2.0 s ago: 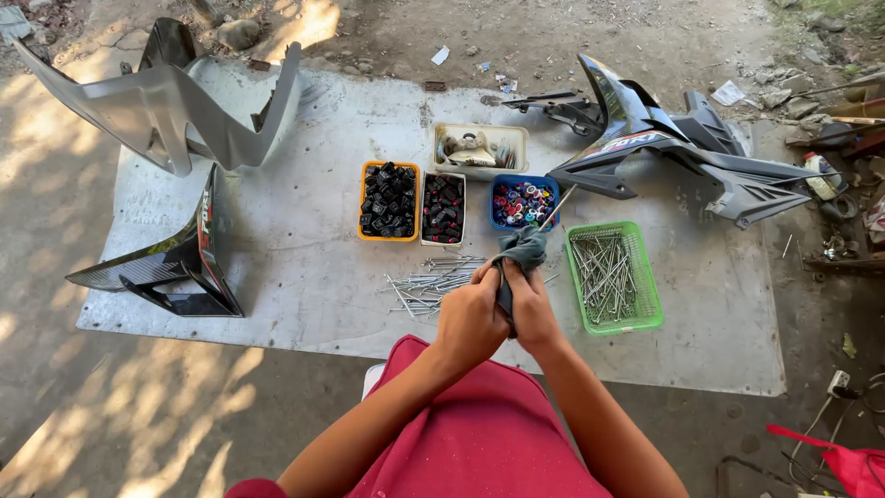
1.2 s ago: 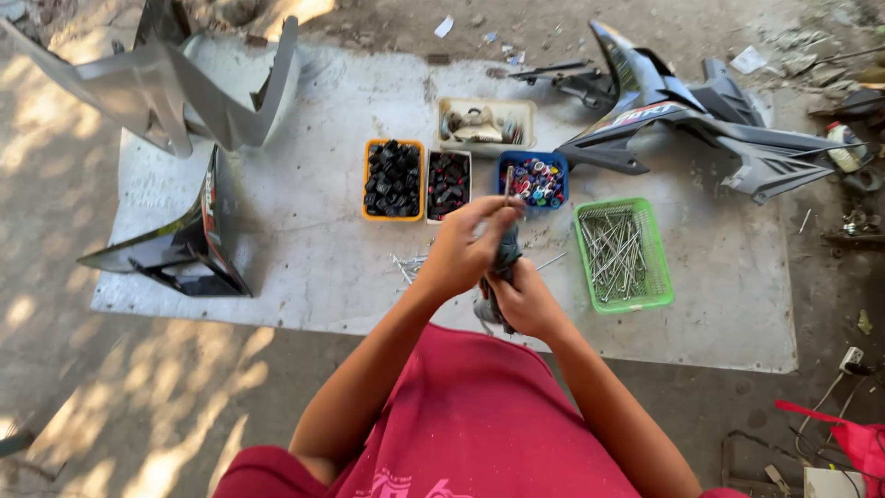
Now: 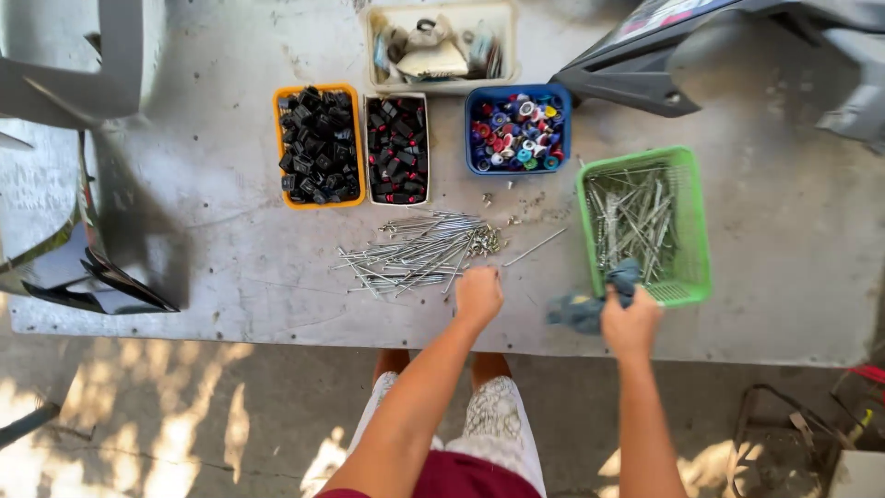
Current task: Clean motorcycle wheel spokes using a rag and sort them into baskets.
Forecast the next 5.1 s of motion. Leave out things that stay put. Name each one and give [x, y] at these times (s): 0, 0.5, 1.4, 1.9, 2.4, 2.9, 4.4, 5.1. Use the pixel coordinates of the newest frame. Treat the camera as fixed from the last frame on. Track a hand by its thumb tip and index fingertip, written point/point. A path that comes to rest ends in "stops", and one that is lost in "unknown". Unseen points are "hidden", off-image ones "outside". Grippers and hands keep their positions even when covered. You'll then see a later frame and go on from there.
blue-grey rag: [597, 302] [613, 313] [485, 358] [494, 311] [394, 375] [418, 378] [642, 267] [474, 309]
metal wheel spoke: [534, 248] [530, 237] [483, 295] [418, 375] [415, 319] [347, 336] hidden hidden
left hand: [496, 276]/[495, 283] [502, 250]/[503, 252] [456, 396]/[453, 400] [402, 395]/[402, 405] [371, 369]/[364, 392] [306, 364]/[327, 362] [443, 279]/[440, 271] [448, 324]/[447, 327]
right hand: [610, 290]/[615, 289] [632, 308]/[660, 308] [520, 314]/[498, 309] [544, 269]/[523, 250] [396, 339]/[373, 331] [416, 363]/[404, 363] [634, 253]/[670, 257] [487, 287]/[476, 289]

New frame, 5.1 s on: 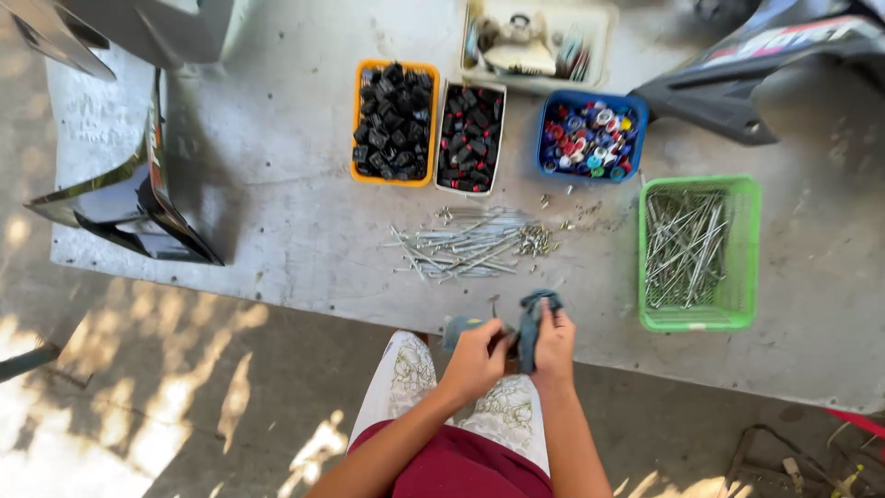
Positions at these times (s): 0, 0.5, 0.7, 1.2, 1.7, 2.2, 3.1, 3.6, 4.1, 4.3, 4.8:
blue-grey rag: [526, 325] [512, 356] [561, 360] [504, 452] outside outside [664, 318] [577, 339] [545, 386] [544, 393] [550, 443]
metal wheel spoke: [509, 332] [483, 394] [448, 398] [546, 378] [526, 413] [498, 466] hidden hidden hidden hidden hidden
metal wheel spoke: hidden hidden hidden hidden hidden hidden hidden [463, 239] [517, 401] [611, 364] [621, 405]
left hand: [506, 343]/[504, 346] [469, 424]/[467, 434] [437, 428]/[436, 440] [485, 455]/[483, 451] [529, 485]/[544, 483] [532, 412]/[544, 417] [445, 272]/[443, 260] [451, 259]/[453, 252] [505, 416]/[503, 422] [527, 418]/[543, 437] [539, 472]/[533, 448]
right hand: [544, 305]/[531, 305] [544, 324]/[529, 327] [638, 339]/[619, 325] [523, 426]/[505, 408] [511, 477]/[492, 472] outside [682, 299]/[709, 286] [585, 326]/[594, 327] [611, 349]/[581, 334] [565, 377]/[542, 367] [581, 426]/[545, 417]

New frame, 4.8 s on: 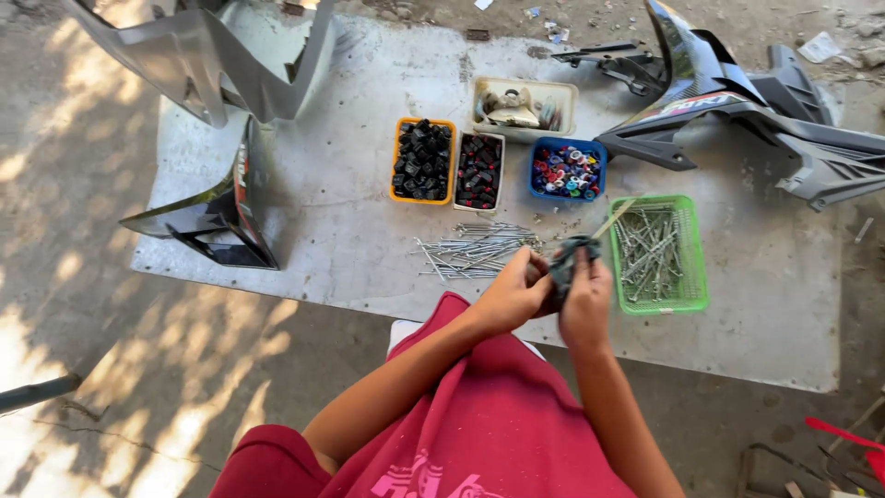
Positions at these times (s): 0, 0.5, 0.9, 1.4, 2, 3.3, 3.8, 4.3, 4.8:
blue-grey rag: [567, 270] [521, 320] [538, 320] [640, 316] [612, 307] [567, 243] [547, 270] [546, 309] [614, 304]
metal wheel spoke: [606, 225] [532, 217] [544, 202] [660, 251] hidden hidden hidden hidden hidden
metal wheel spoke: hidden hidden hidden hidden hidden [558, 229] [538, 318] [527, 232] [520, 208]
left hand: [561, 282]/[556, 276] [543, 174]/[557, 193] [551, 164]/[566, 183] [492, 287]/[481, 292] [492, 237]/[491, 236] [550, 262]/[544, 274] [566, 210]/[572, 203] [516, 171]/[525, 174] [492, 143]/[499, 154]
right hand: [584, 250]/[562, 254] [525, 289]/[512, 320] [547, 275]/[536, 301] [672, 280]/[664, 294] [623, 291]/[640, 300] [579, 230]/[560, 227] [557, 245]/[542, 268] [545, 308]/[540, 328] [605, 285]/[600, 308]

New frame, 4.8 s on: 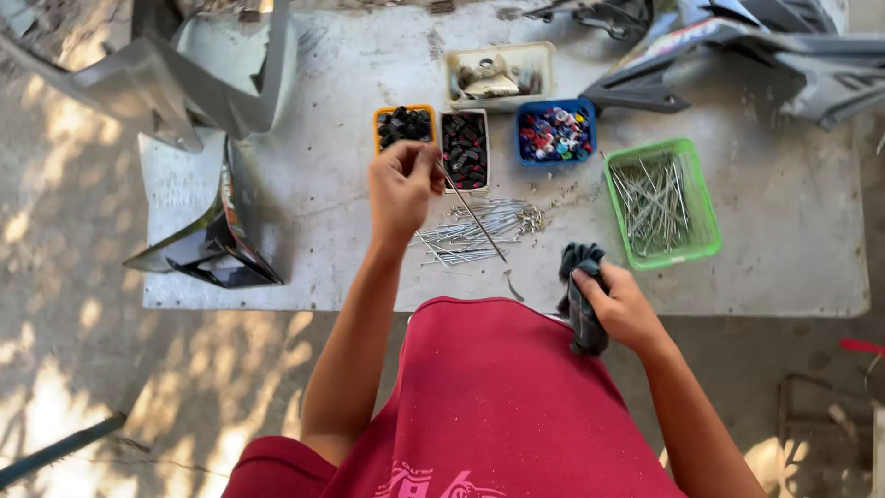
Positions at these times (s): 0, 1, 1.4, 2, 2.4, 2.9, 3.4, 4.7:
blue-grey rag: [582, 295] [662, 224] [595, 253] [557, 246] [529, 255] [544, 280] [565, 273] [573, 275]
metal wheel spoke: hidden hidden hidden [477, 183] [503, 208] [572, 186] [589, 188] [605, 184]
left hand: [431, 148]/[440, 158] [473, 244]/[475, 240] [474, 236]/[476, 236] [477, 186]/[479, 182] [496, 192]/[502, 188] [523, 239]/[521, 240] [555, 261]/[549, 268] [576, 264]/[560, 255]
right hand: [571, 277]/[569, 300] [670, 206]/[676, 203] [596, 240]/[605, 237] [558, 232]/[559, 234] [514, 244]/[512, 244] [560, 236]/[544, 243] [581, 225]/[571, 229] [588, 227]/[573, 245]

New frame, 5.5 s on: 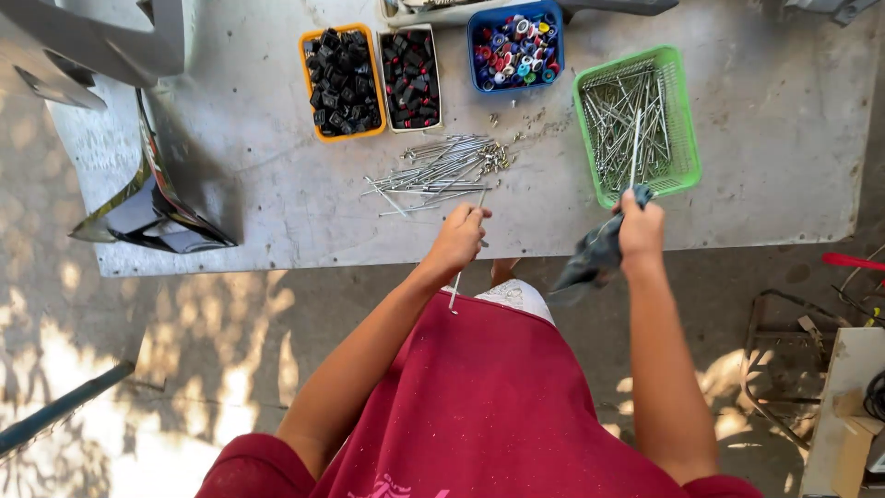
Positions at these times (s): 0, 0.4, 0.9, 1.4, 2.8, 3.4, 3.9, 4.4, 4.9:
blue-grey rag: [600, 249] [651, 203] [434, 251] [419, 282] [582, 238] [549, 160] [440, 206] [453, 225] [453, 246]
metal wheel spoke: [467, 252] [421, 226] [401, 166] [401, 204] [595, 162] hidden hidden hidden hidden
metal wheel spoke: hidden hidden hidden hidden hidden [420, 153] [465, 143] [488, 144] [483, 130]
left hand: [478, 210]/[490, 216] [409, 197]/[426, 189] [381, 125]/[383, 105] [397, 161]/[412, 146] [430, 239]/[422, 240] [405, 168]/[405, 165] [434, 209]/[438, 210] [438, 226]/[441, 230] [434, 234]/[434, 246]
right hand: [629, 193]/[617, 212] [660, 163]/[666, 184] [436, 243]/[441, 249] [404, 251]/[408, 273] [595, 199]/[605, 211] [550, 148]/[564, 135] [444, 191]/[436, 187] [457, 200]/[445, 199] [453, 203]/[441, 206]

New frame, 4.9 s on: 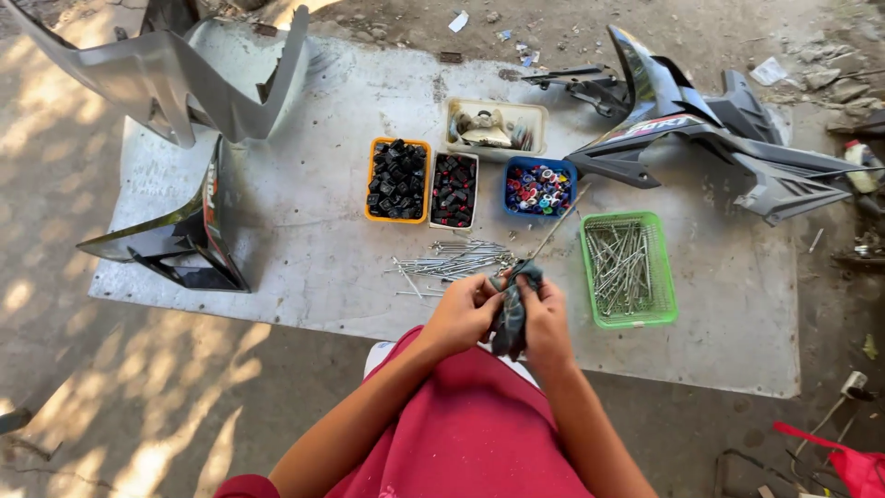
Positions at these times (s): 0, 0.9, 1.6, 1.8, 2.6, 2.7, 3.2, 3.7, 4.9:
blue-grey rag: [513, 310] [557, 328] [608, 286] [561, 293] [491, 312] [496, 311] [532, 286] [596, 297] [552, 326]
metal wheel spoke: [556, 227] [573, 272] hidden hidden hidden hidden hidden hidden hidden
metal wheel spoke: hidden hidden hidden hidden [512, 263] [516, 257] [582, 231] [657, 238] hidden
left hand: [500, 297]/[499, 306] [570, 240]/[578, 241] [439, 252]/[440, 251] [446, 234]/[446, 236] [489, 228]/[493, 230] [492, 238]/[497, 241] [517, 288]/[523, 291] [555, 309]/[548, 312] [474, 260]/[478, 243]
right hand: [520, 276]/[509, 276] [574, 294]/[567, 303] [608, 279]/[623, 271] [568, 284]/[577, 272] [495, 274]/[490, 293] [505, 270]/[497, 289] [571, 250]/[544, 257] [669, 251]/[639, 257] [555, 317]/[563, 303]

